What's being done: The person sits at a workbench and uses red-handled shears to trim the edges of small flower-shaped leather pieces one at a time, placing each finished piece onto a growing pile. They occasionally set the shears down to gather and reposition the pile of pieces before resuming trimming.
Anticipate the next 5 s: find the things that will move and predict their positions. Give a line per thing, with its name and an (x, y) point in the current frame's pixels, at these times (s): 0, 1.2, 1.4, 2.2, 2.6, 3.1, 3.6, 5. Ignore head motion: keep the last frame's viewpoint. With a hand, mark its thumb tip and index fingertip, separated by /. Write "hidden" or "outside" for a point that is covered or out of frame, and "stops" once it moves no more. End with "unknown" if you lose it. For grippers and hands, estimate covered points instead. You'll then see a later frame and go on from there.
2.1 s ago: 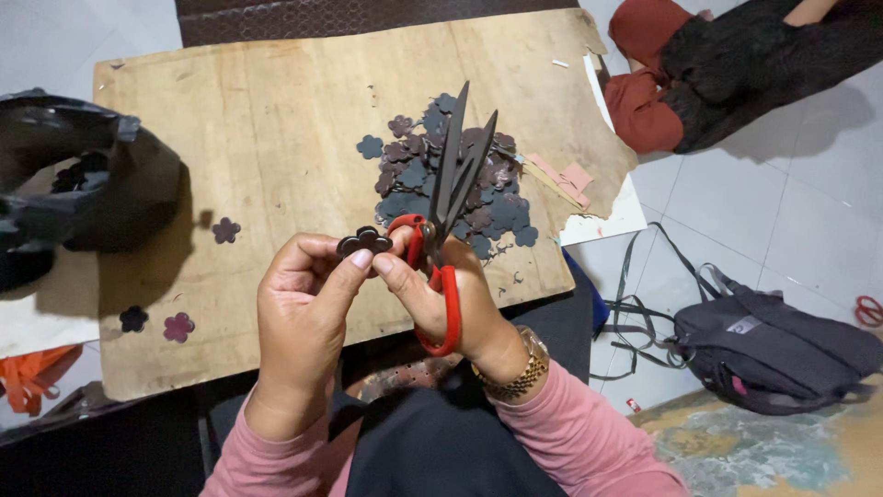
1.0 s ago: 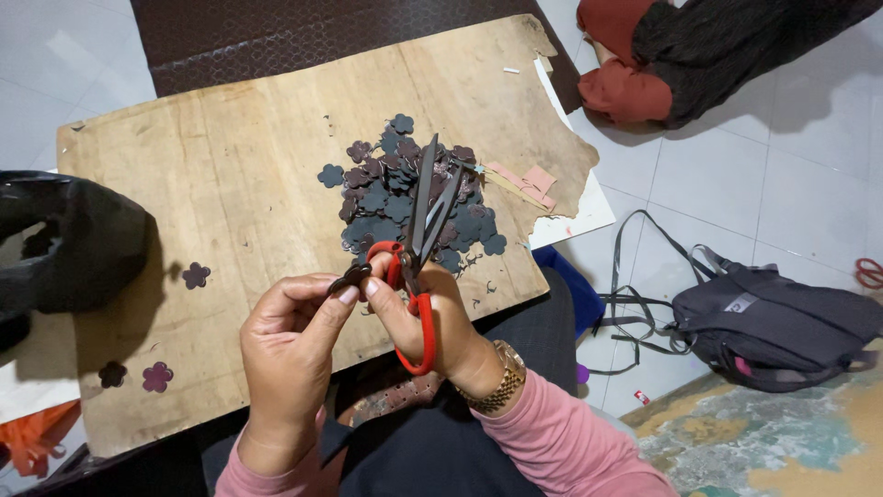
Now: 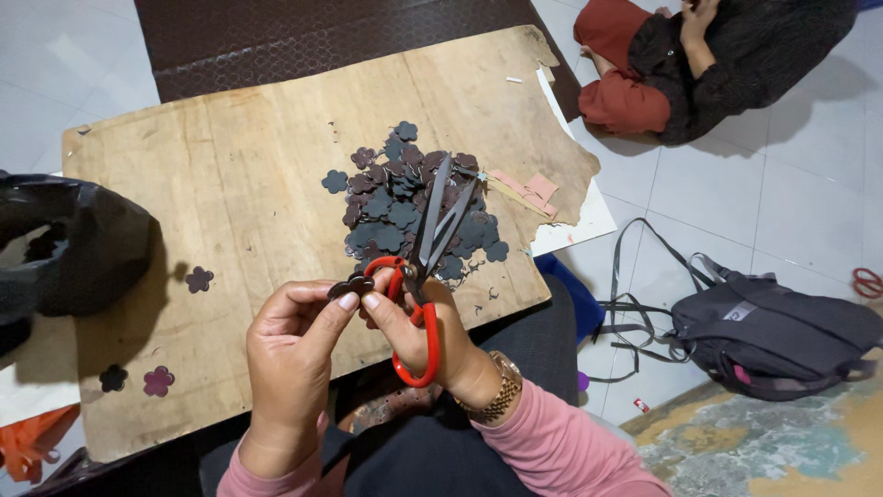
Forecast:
red-handled shears: (414, 275) (427, 263) (390, 294) (363, 320) (360, 328) (357, 328) (360, 325) (364, 324)
dark brown leather flower piece: (350, 287) (346, 269) (333, 268) (332, 286) (329, 290) (331, 291) (337, 290) (339, 292)
left hand: (348, 298)/(341, 291) (338, 285)/(336, 274) (323, 283)/(320, 270) (315, 301)/(294, 289) (317, 307)/(292, 303) (323, 307)/(293, 309) (325, 305)/(298, 305) (336, 306)/(321, 304)
right hand: (370, 299)/(374, 309) (392, 298)/(390, 298) (368, 339)/(359, 304) (352, 389)/(338, 331) (357, 397)/(348, 358) (358, 388)/(351, 360) (369, 386)/(361, 354) (369, 385)/(344, 338)

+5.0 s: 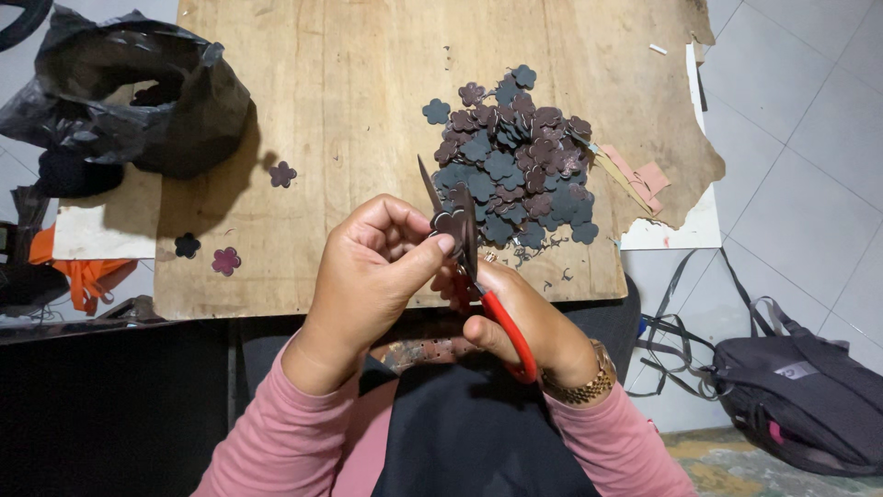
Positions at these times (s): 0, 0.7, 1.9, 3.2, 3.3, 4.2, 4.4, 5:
red-handled shears: (469, 265) (475, 263) (505, 244) (452, 261) (450, 261) (463, 256) stops
dark brown leather flower piece: (451, 225) (457, 226) (441, 219) (432, 208) (431, 206) (445, 206) stops
left hand: (444, 239)/(429, 233) (449, 242)/(434, 233) (430, 231)/(425, 210) (419, 219)/(415, 209) (421, 219)/(418, 209) (440, 218)/(432, 215) (439, 216)/(431, 213) (440, 229)/(440, 224)
right hand: (474, 330)/(434, 274) (481, 332)/(443, 277) (466, 264)/(470, 270) (426, 319)/(419, 266) (423, 319)/(417, 268) (454, 301)/(441, 284) (462, 303)/(446, 290) (468, 297)/(445, 288)

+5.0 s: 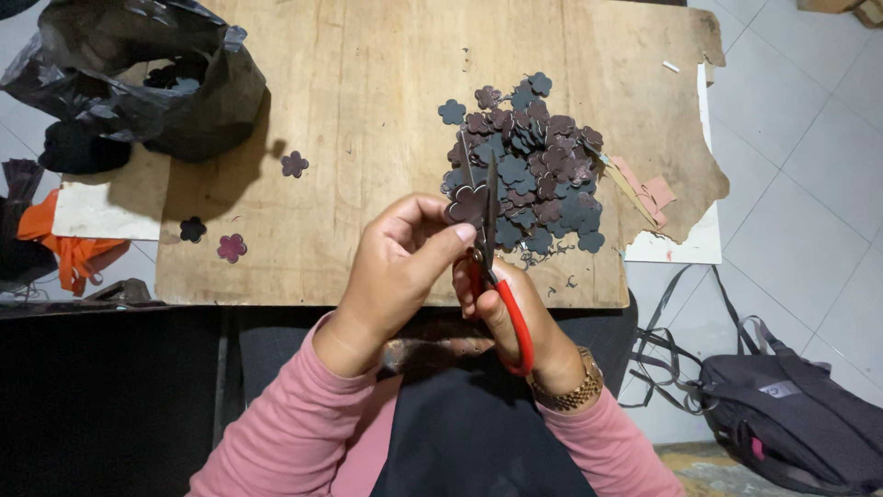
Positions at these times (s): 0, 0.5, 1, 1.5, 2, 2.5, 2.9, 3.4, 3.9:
red-handled shears: (486, 257) (487, 261) (475, 269) (474, 269) (473, 267) (476, 265) (542, 234) (544, 230) (552, 224)
dark brown leather flower piece: (469, 204) (469, 203) (453, 207) (459, 219) (457, 214) (461, 214) (470, 208) (482, 224) (480, 218)
left hand: (463, 233)/(462, 228) (464, 226)/(465, 230) (440, 225)/(441, 231) (442, 233)/(439, 236) (444, 228)/(443, 230) (450, 229)/(451, 228) (457, 227)/(461, 222) (467, 225)/(473, 227) (461, 219)/(466, 222)
right hand: (490, 303)/(460, 291) (493, 305)/(464, 297) (488, 329)/(456, 300) (487, 323)/(466, 309) (490, 314)/(463, 308) (489, 320)/(466, 302) (495, 255)/(480, 244) (488, 243)/(479, 225) (497, 239)/(479, 248)

